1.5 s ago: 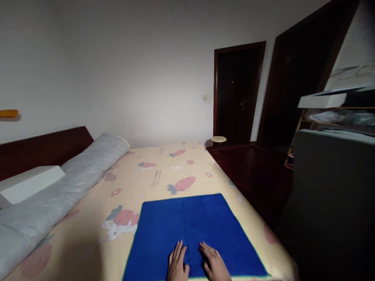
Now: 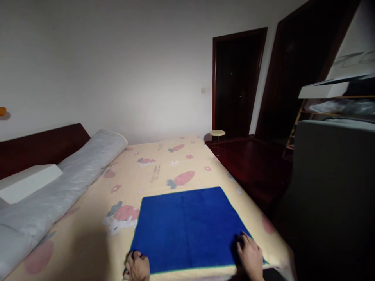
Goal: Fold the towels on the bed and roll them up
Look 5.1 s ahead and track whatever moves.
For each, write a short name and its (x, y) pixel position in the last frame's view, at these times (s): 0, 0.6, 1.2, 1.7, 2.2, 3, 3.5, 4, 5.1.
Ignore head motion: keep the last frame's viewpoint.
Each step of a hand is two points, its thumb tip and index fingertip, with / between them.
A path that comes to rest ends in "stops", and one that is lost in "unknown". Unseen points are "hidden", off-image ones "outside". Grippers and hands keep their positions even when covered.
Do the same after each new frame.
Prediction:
blue towel with green trim: (187, 226) (187, 223) (186, 219) (188, 220) (187, 221) (187, 221) (186, 224) (187, 225) (174, 213)
left hand: (139, 256)/(141, 252) (170, 242)/(175, 230) (181, 225)/(186, 214) (145, 227)/(149, 217) (158, 206)/(157, 200) (186, 200)/(186, 194) (184, 192)/(184, 190) (183, 193)/(184, 193) unknown
right hand: (238, 241)/(237, 237) (208, 237)/(202, 229) (188, 226)/(182, 218) (224, 210)/(222, 205) (208, 199)/(208, 193) (186, 239)/(180, 226) unknown

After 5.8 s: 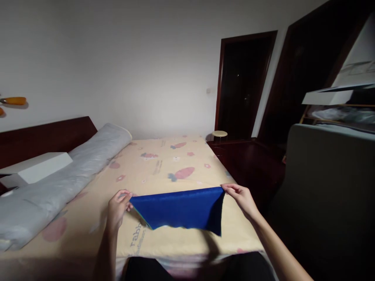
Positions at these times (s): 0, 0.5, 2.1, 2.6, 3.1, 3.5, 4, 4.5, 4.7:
blue towel with green trim: (180, 209) (185, 207) (179, 181) (182, 199) (185, 213) stops
left hand: (135, 192)/(129, 194) (143, 200)/(142, 192) (143, 189)/(143, 189) unknown
right hand: (224, 187)/(221, 187) (226, 186)/(225, 183) (218, 179)/(219, 181) unknown

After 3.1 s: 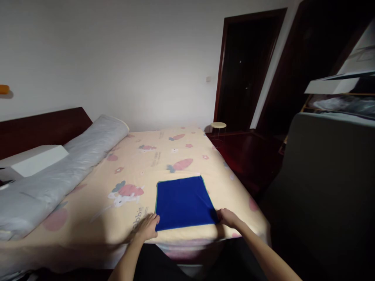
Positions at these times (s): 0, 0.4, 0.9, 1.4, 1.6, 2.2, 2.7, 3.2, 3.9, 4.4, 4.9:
left hand: (153, 233)/(159, 224) (152, 228)/(160, 225) (152, 229)/(157, 229) (169, 205)/(174, 194) (177, 210)/(182, 198) (169, 217)/(167, 207) (165, 215)/(161, 206) (181, 216)/(182, 205) stops
right hand: (223, 222)/(219, 222) (224, 222)/(219, 222) (223, 227)/(220, 227) (197, 207)/(192, 198) (186, 212)/(181, 201) (192, 217)/(191, 205) (200, 214)/(203, 203) (182, 216)/(180, 207) stops

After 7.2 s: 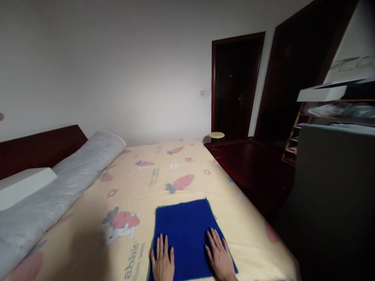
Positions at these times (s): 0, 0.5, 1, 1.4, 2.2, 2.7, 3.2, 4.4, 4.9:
left hand: (169, 249)/(166, 236) (172, 238)/(171, 226) (177, 230)/(178, 217) (167, 216)/(165, 207) (157, 219)/(154, 211) (155, 221)/(151, 213) (175, 218)/(175, 208) (188, 252)/(185, 236) (164, 269)/(165, 249)
right hand: (205, 246)/(205, 231) (198, 238)/(197, 225) (191, 229)/(190, 216) (198, 213)/(199, 203) (204, 211)/(207, 203) (205, 211)/(207, 203) (184, 216)/(183, 207) (194, 247)/(188, 234) (218, 260)/(210, 242)

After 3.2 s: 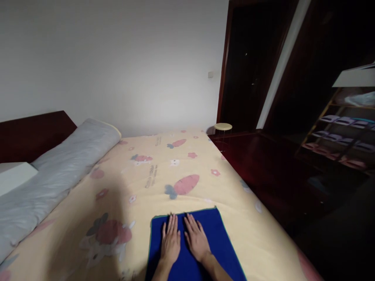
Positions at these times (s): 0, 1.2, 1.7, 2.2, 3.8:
blue towel with green trim: (189, 250) (190, 252) (191, 265) (191, 262) (190, 259)
left hand: (176, 232)/(176, 218) (191, 276)/(188, 255) outside/(163, 278) outside outside
right hand: (187, 231)/(186, 217) (200, 277)/(192, 256) outside/(222, 272) outside outside

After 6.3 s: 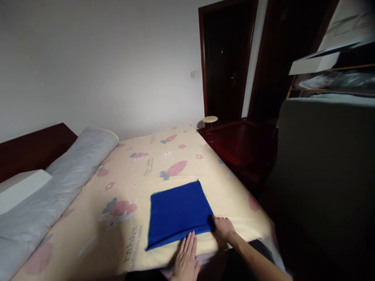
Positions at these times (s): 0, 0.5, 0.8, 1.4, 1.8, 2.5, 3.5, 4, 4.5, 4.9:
left hand: (197, 263)/(197, 238) (178, 250)/(179, 234) (179, 249)/(179, 234) (170, 247)/(171, 233) (157, 245)/(156, 232) (148, 244)/(152, 240) (149, 250)/(152, 246) (143, 255)/(149, 253) (140, 261)/(147, 254) (143, 255)/(148, 249)
right hand: (218, 227)/(212, 216) (221, 226)/(213, 216) (194, 236)/(188, 225) (198, 245)/(191, 232) (208, 237)/(203, 223) (219, 232)/(209, 225) (218, 232)/(212, 230) (220, 233)/(215, 227) (221, 234)/(220, 233) (221, 231)/(222, 231)

